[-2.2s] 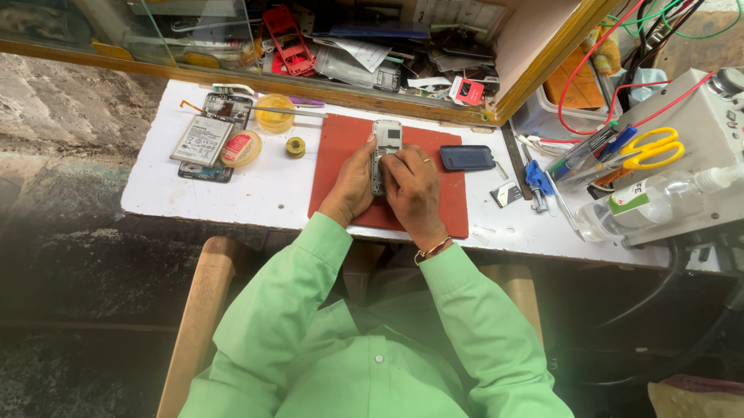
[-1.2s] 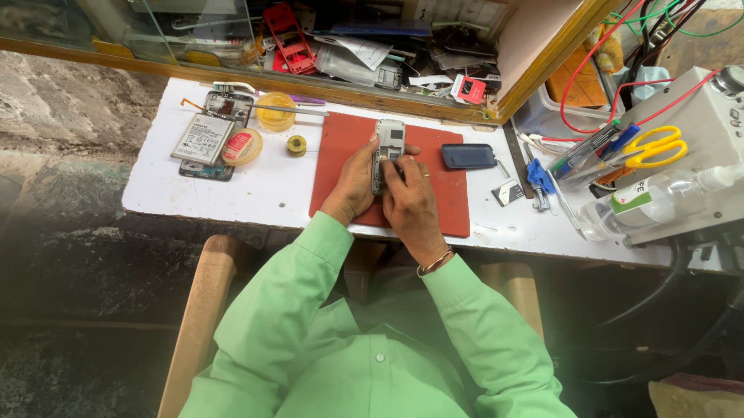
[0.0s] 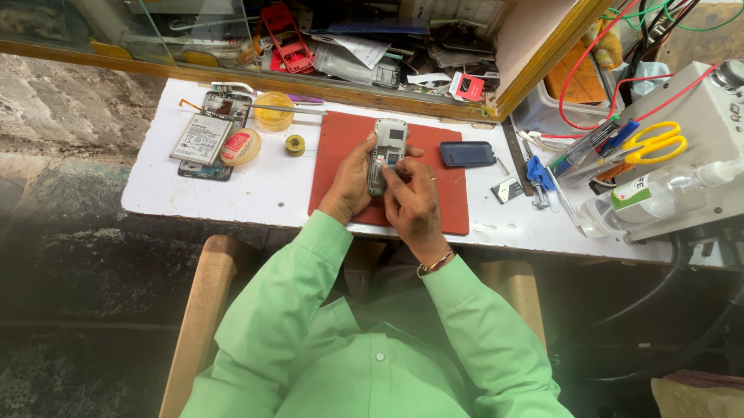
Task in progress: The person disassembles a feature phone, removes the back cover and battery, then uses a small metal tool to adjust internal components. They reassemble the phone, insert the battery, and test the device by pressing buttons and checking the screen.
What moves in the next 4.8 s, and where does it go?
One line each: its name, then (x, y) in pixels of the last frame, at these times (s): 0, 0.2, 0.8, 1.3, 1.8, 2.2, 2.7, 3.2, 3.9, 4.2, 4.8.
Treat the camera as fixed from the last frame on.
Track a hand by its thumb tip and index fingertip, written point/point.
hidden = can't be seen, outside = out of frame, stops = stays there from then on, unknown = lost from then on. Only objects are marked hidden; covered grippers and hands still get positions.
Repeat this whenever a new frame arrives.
grey feature phone with open back: (387, 154) (387, 155) (384, 155) (386, 188) (391, 191) (394, 193) (410, 210) (403, 200) (406, 203) (407, 200) (414, 206)
left hand: (370, 133)/(405, 136) (370, 133)/(406, 136) (364, 134)/(400, 134) (354, 174)/(392, 156) (357, 179)/(398, 159) (357, 178)/(398, 161) (383, 181)/(417, 178) (381, 175)/(416, 175) (382, 175)/(418, 176) (382, 176)/(422, 179) (390, 175)/(433, 182)
right hand: (391, 184)/(384, 166) (391, 184)/(383, 167) (393, 182)/(383, 167) (408, 201)/(407, 187) (410, 213)/(410, 203) (405, 219)/(412, 209) (408, 209)/(416, 195) (405, 212)/(407, 202) (423, 215)/(417, 201) (413, 230)/(404, 207) (421, 230)/(409, 211)

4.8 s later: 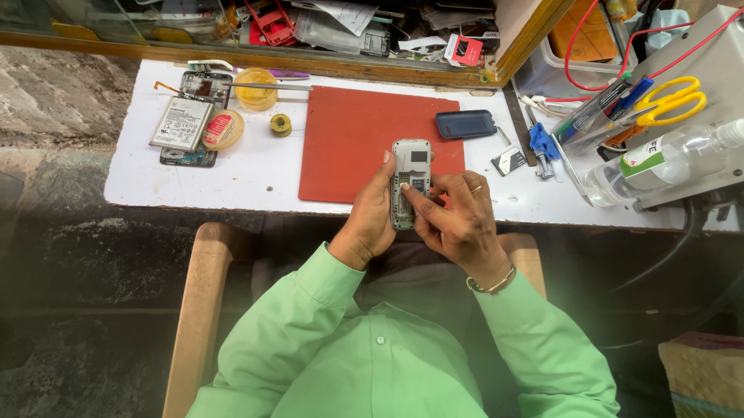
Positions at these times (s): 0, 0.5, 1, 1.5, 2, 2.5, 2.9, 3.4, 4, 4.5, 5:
grey feature phone with open back: (410, 182) (408, 179) (407, 178) (409, 179) (408, 181) (408, 181) (408, 182) (383, 171) (365, 143) stops
red and white SIM holder card: (464, 50) (464, 50) (464, 50) (464, 50) (464, 50) (464, 50) (464, 50) (464, 50) (463, 46) (489, 22) (454, 47)
left hand: (383, 151)/(429, 155) (383, 153)/(422, 163) (383, 153)/(422, 160) (386, 155)/(422, 163) (387, 157)/(421, 167) (386, 157)/(420, 165) (386, 159)/(419, 168) (359, 143)/(396, 150) (340, 115)/(379, 117) (341, 113)/(380, 123) (348, 120)/(380, 122)
right hand: (419, 207)/(404, 188) (413, 204)/(402, 182) (419, 196)/(418, 180) (407, 190)/(411, 180) (410, 193)/(409, 187) (407, 195)/(409, 185) (410, 198)/(406, 185) (430, 144)/(431, 138) (465, 50)/(481, 27) (491, 34)/(497, 30) (457, 75)/(465, 59)

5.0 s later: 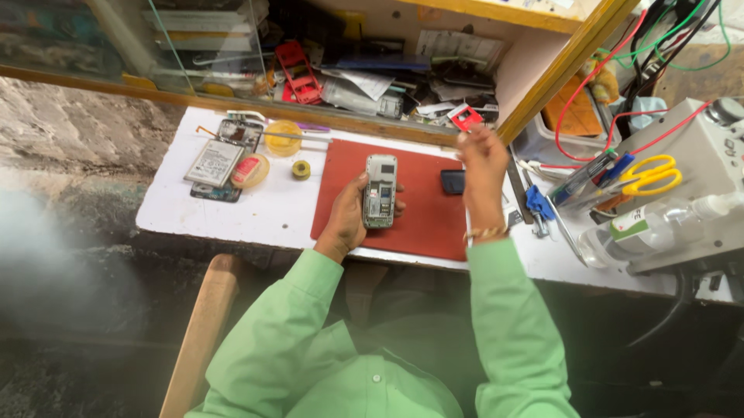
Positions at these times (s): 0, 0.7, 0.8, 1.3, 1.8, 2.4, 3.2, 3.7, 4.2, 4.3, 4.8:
grey feature phone with open back: (380, 190) (383, 185) (382, 184) (384, 184) (389, 188) (394, 194) (396, 191) (384, 202) (385, 185) stops
left hand: (362, 172)/(390, 175) (367, 173)/(386, 168) (368, 173)/(387, 168) (369, 173)/(388, 167) (384, 192)/(392, 164) (390, 192)/(396, 171) (391, 195)/(396, 169) (383, 187)/(387, 162) (381, 182)/(387, 171) stops
right hand: (461, 139)/(468, 127) (380, 199)/(386, 194) (379, 197)/(385, 193) (379, 196)/(385, 189) (398, 185)/(403, 176) (406, 183)/(413, 159) (407, 179)/(412, 158) (391, 135)/(342, 92) (461, 177)/(446, 165) (463, 187)/(449, 177) (437, 192)/(431, 185)

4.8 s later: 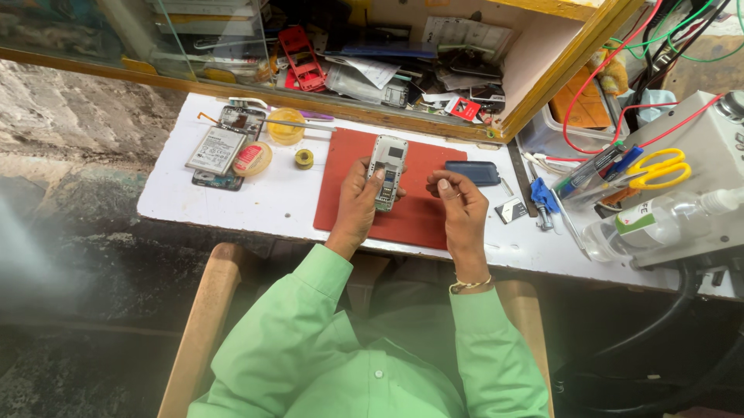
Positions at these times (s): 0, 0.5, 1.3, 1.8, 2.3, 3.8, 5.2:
red and white SIM holder card: (463, 108) (463, 108) (463, 108) (463, 108) (463, 108) (465, 107) (458, 72)
left hand: (381, 168)/(387, 162) (365, 158)/(390, 154) (362, 158)/(389, 152) (364, 159)/(391, 154) (367, 160)/(393, 155) (381, 171)/(393, 164) (380, 166)/(389, 158)
right hand: (441, 183)/(435, 176) (417, 193)/(418, 185) (387, 193)/(380, 170) (388, 194)/(382, 171) (385, 196)/(382, 169) (462, 109)/(481, 93) (475, 97)/(478, 80)

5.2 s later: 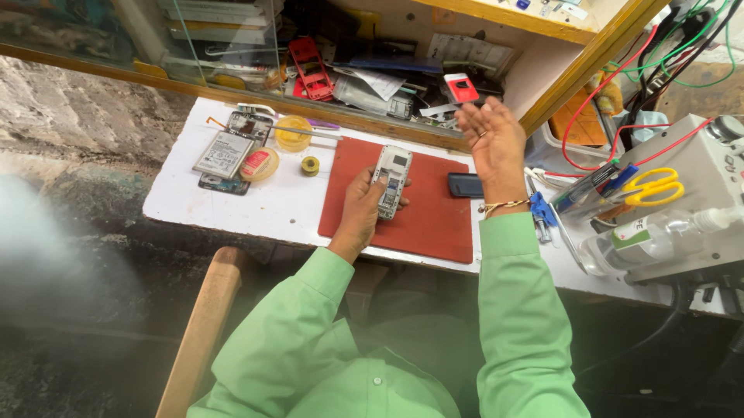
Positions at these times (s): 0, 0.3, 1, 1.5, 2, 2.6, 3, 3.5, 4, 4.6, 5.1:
red and white SIM holder card: (462, 88) (459, 125) stops
left hand: (383, 176)/(392, 168) (374, 175)/(390, 167) (372, 174)/(389, 165) (373, 175)/(391, 167) (372, 176)/(389, 164) (366, 172)/(393, 165) (365, 172)/(392, 166) (365, 171)/(390, 165) (363, 172)/(388, 165) (369, 175)/(388, 165) (369, 175)/(390, 167)
right hand: (477, 112)/(480, 96) (417, 174)/(423, 169) (387, 189)/(391, 182) (391, 202)/(385, 182) (385, 207)/(386, 178) (381, 210)/(384, 182) (378, 210)/(383, 180) (376, 209)/(384, 178) (382, 209)/(383, 179) (391, 183)/(388, 175) (391, 183)/(388, 175)

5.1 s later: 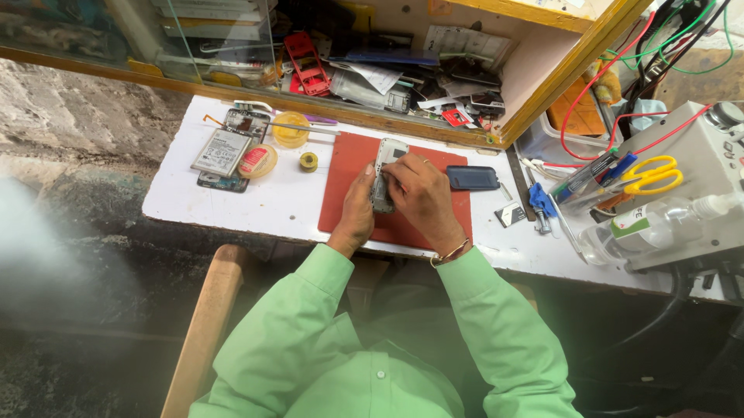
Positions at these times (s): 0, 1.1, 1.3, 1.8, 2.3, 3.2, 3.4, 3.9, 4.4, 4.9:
right hand: (390, 178)/(387, 169) (387, 174)/(388, 168) (390, 175)/(387, 169) (292, 233)/(268, 198) (390, 182)/(396, 171) (388, 177)/(390, 172) (388, 177)/(390, 171) (386, 176)/(387, 169) (397, 175)/(400, 166) (387, 180)/(390, 169)

